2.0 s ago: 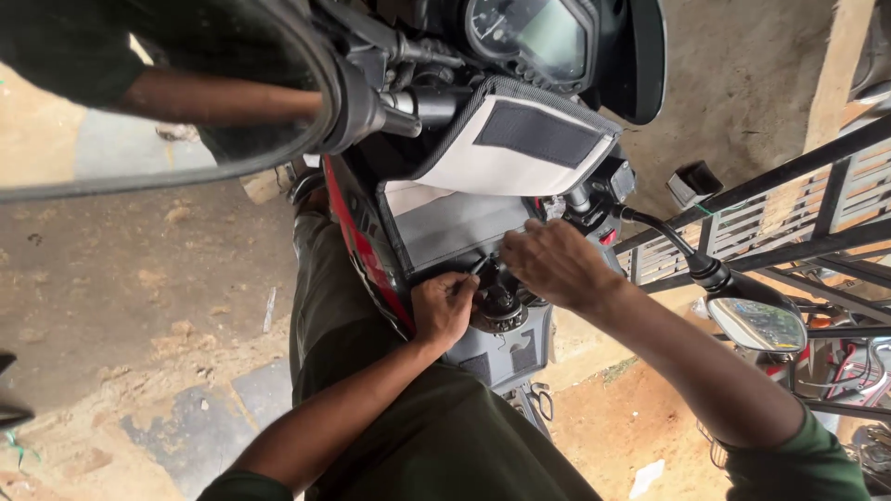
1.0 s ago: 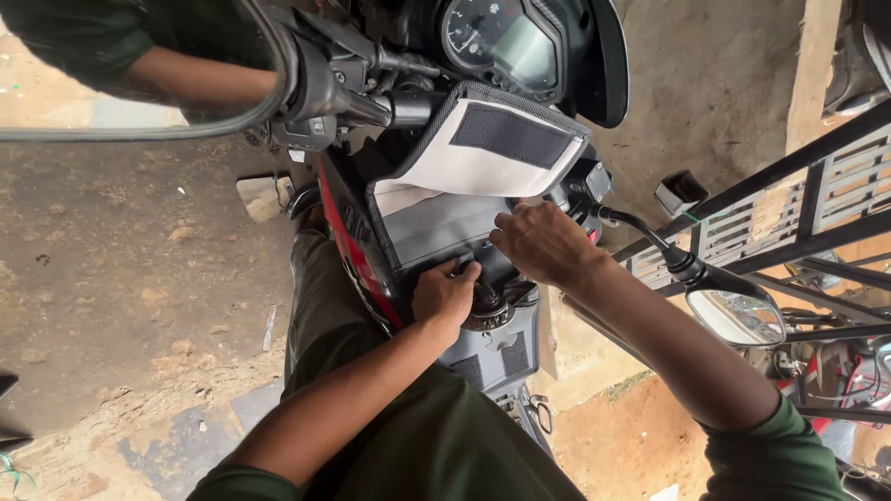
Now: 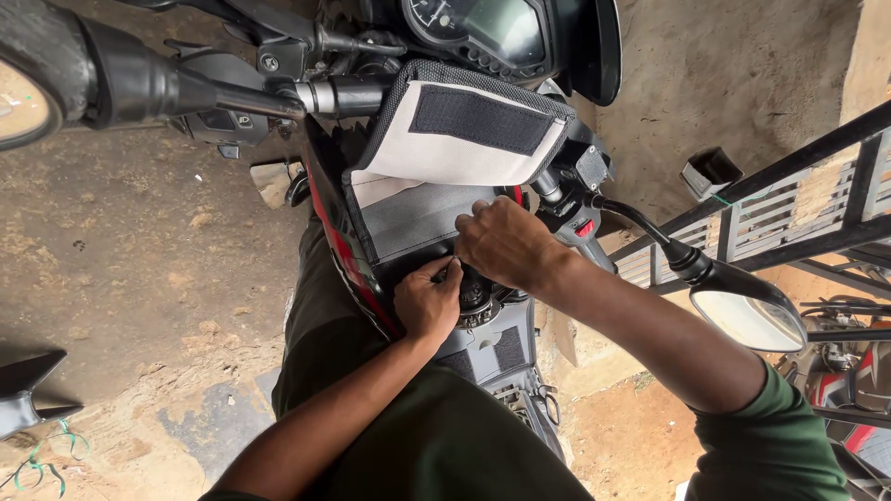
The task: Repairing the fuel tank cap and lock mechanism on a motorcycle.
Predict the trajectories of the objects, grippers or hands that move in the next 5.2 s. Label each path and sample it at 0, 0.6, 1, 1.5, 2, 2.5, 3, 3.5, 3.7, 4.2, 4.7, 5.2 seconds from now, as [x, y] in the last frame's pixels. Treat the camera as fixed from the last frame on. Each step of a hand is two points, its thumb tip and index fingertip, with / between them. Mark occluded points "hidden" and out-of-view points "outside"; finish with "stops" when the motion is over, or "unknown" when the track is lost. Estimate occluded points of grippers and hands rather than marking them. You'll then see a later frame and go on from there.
black tank cover bag with light-lined flap: [432, 220] [435, 220] [437, 220] [439, 222] [437, 219] [448, 218] [449, 218] [438, 216] [437, 214] [443, 215] [443, 214] [446, 207]
white and blue craft knife: hidden hidden hidden hidden hidden hidden [509, 233] [477, 204] [475, 203] [533, 257] [538, 293] [529, 264]
left hand: [458, 261]/[452, 259] [470, 259]/[458, 266] [464, 262]/[457, 265] [460, 261]/[457, 270] [453, 262]/[459, 271] [450, 262]/[453, 267] [460, 261]/[463, 264] [455, 262]/[454, 264] [392, 262]/[396, 260] [399, 257]/[403, 253] [458, 243]/[460, 241] [467, 240]/[470, 248]
right hand: [481, 254]/[484, 248] [489, 258]/[497, 253] [486, 260]/[505, 267] [484, 264]/[503, 271] [482, 259]/[499, 270] [498, 260]/[509, 278] [495, 257]/[520, 247] [457, 237]/[490, 217] [458, 236]/[487, 213] [541, 275]/[547, 291] [545, 306]/[542, 307] [512, 240]/[504, 231]

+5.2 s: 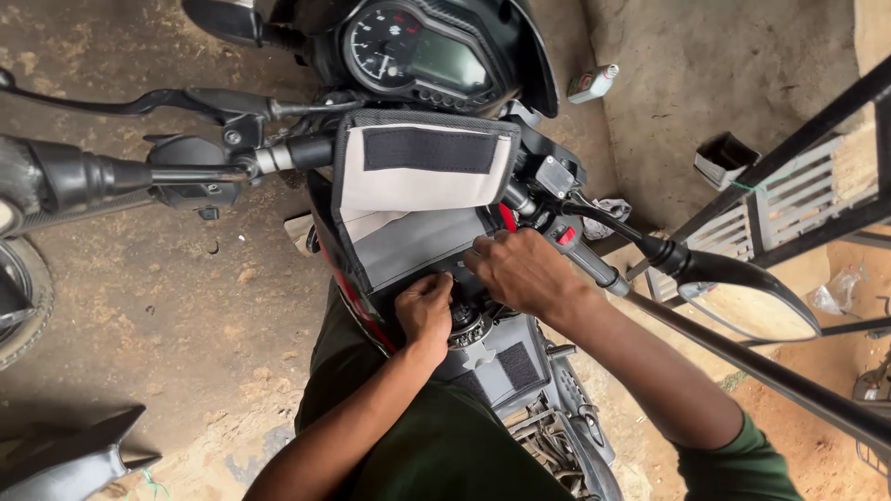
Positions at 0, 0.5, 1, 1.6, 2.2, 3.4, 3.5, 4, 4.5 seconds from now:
white and blue craft knife: [505, 292] [486, 260] [466, 265] [460, 265] hidden hidden hidden hidden hidden
right hand: [482, 269]/[477, 261] [498, 269]/[486, 253] [499, 273]/[469, 254] [494, 266]/[469, 256] [473, 265]/[463, 257] [450, 281]/[469, 281] [446, 277]/[464, 279] [443, 272]/[454, 274] [450, 277]/[464, 283]

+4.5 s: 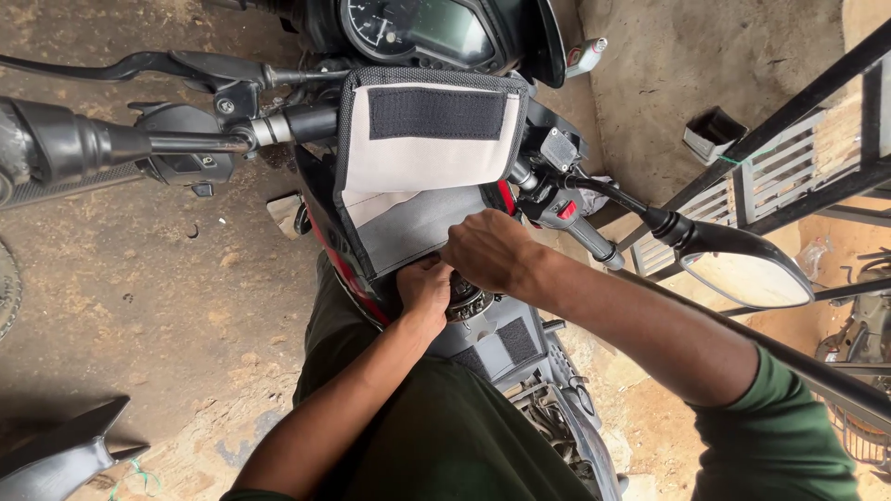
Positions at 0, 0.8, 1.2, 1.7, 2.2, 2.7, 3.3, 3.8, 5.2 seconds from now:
black tank cover bag with light-lined flap: [425, 223] [436, 224] [426, 229] [419, 233] [434, 227] [449, 214] [449, 222] [442, 212] [434, 215]
white and blue craft knife: hidden [507, 244] [466, 227] [465, 217] [589, 286] [526, 235] [487, 258] [487, 225] [495, 238]
round silver fuel cap: [466, 301] [466, 301] [466, 301] [466, 301] [466, 301] [466, 301] [459, 261] [448, 246] [441, 251]
bunch of keys: hidden hidden hidden hidden hidden hidden [442, 282] [440, 264] [438, 257]
left hand: [458, 255]/[458, 263] [456, 261]/[460, 270] [451, 259]/[452, 270] [361, 268]/[361, 270] [202, 311]/[205, 311] [432, 272]/[445, 202] [416, 279]/[450, 209] [423, 274]/[445, 208] [430, 250]/[409, 169]
right hand: [463, 259]/[477, 264] [515, 261]/[513, 245] [457, 246]/[482, 230] [446, 242]/[477, 223] [550, 283]/[562, 297] [486, 249]/[516, 249] [482, 255]/[494, 247] [454, 232]/[479, 237] [470, 243]/[496, 256]

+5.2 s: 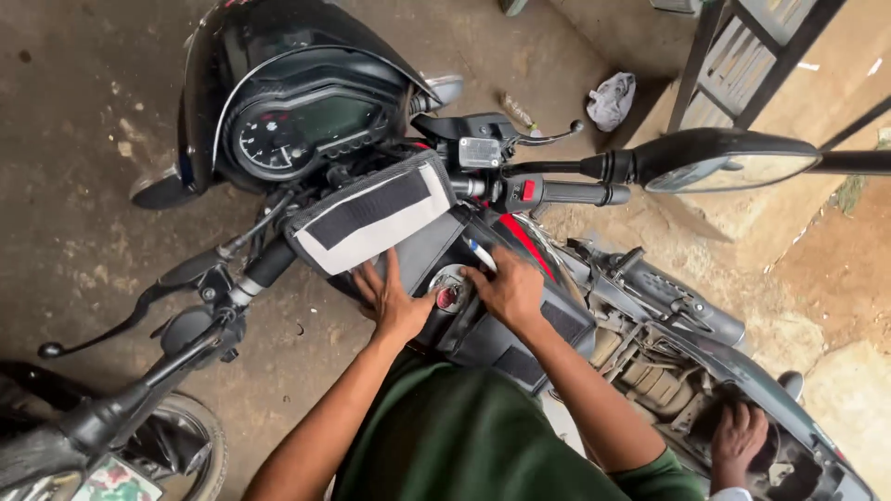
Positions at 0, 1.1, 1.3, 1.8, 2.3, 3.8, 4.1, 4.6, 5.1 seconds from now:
black tank cover bag with light-lined flap: [429, 262] [430, 256] [433, 259] [458, 297] [482, 327] [436, 268] [436, 265] [443, 271] [438, 265]
white and blue craft knife: [482, 255] [641, 400] [636, 407] [594, 386] [558, 376] [515, 342] [541, 276] [535, 266] [535, 265]
bunch of keys: [447, 296] [595, 383] [594, 406] [570, 390] [544, 374] [496, 333] hidden hidden hidden
left hand: [441, 292]/[387, 240] [445, 297]/[375, 234] [441, 305]/[384, 249] [385, 250]/[349, 216] [416, 328]/[413, 324] [487, 298]/[487, 278] [483, 311]/[482, 300] [496, 304]/[488, 301] [423, 370]/[428, 357]
right hand: [463, 272]/[492, 268] [602, 390]/[598, 372] [614, 412]/[605, 391] [556, 390]/[573, 384] [538, 377]/[537, 365] [496, 339]/[493, 344] [503, 279]/[528, 293] [496, 276]/[522, 275] [504, 282]/[525, 288]

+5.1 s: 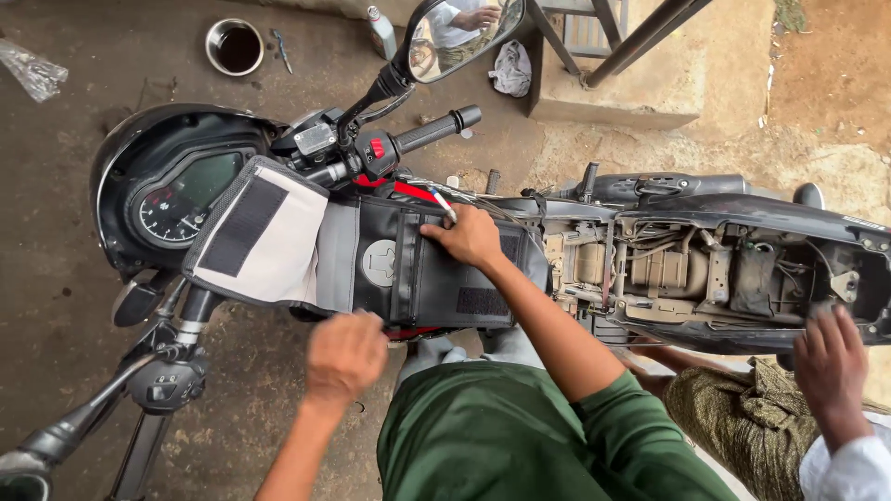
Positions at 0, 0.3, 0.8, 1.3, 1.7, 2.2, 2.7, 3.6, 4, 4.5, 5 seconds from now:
black tank cover bag with light-lined flap: [376, 255] [381, 263] [425, 261] [448, 272] [448, 274] [446, 272] [412, 267] [399, 268] [397, 270] [422, 261] [425, 265]
white and blue craft knife: [444, 205] [513, 238] [551, 244] [577, 243] [576, 248] [421, 221] [415, 244] [397, 216] [425, 195] [429, 264] [418, 260]
left hand: [372, 330]/[366, 316] [238, 253]/[180, 235] [350, 285]/[344, 297] [549, 322]/[546, 326] [477, 295]/[469, 284] [387, 272]/[389, 270] [363, 280]/[344, 258] [382, 286]/[350, 245] [371, 291]/[347, 258] [371, 312]/[372, 306] [373, 310]/[372, 306]
right hand: [425, 233]/[454, 230] [486, 257]/[500, 260] [522, 261]/[527, 261] [551, 264]/[563, 269] [543, 259]/[552, 265] [402, 246]/[435, 248] [407, 260]/[419, 264] [391, 256]/[409, 245] [401, 226]/[422, 226] [408, 282]/[435, 274] [426, 266]/[432, 274]

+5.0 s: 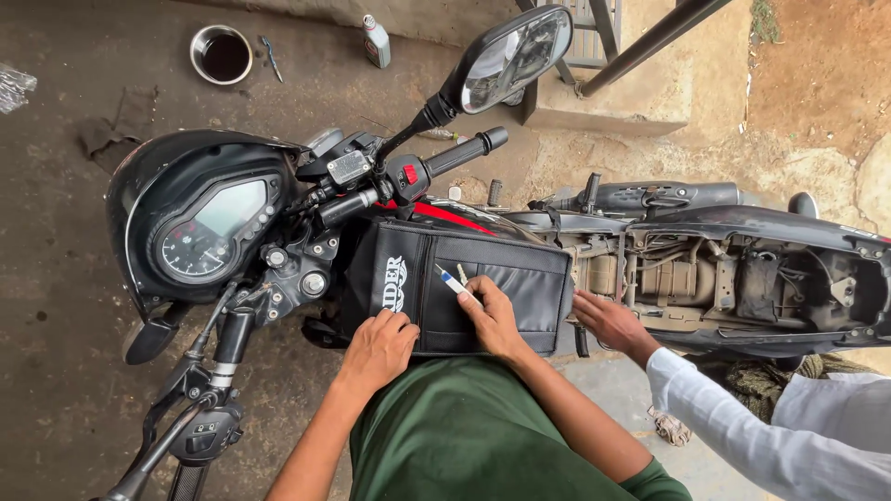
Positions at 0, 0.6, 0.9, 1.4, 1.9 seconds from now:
black tank cover bag with light-lined flap: [464, 289] [466, 287] [468, 288] [479, 295] [486, 306]
white and blue craft knife: [455, 284] [476, 273] [482, 279] [443, 317] [470, 320]
bunch of keys: [464, 278] [477, 302] [482, 301] [451, 307] [480, 334]
left hand: [413, 337]/[412, 334] [414, 339]/[413, 333] [408, 335]/[416, 325] [423, 314]/[418, 304] [442, 244]/[442, 222]
right hand: [465, 292]/[469, 298] [484, 277]/[475, 301] [486, 294]/[474, 297] [431, 339]/[455, 314] [457, 342]/[470, 313]

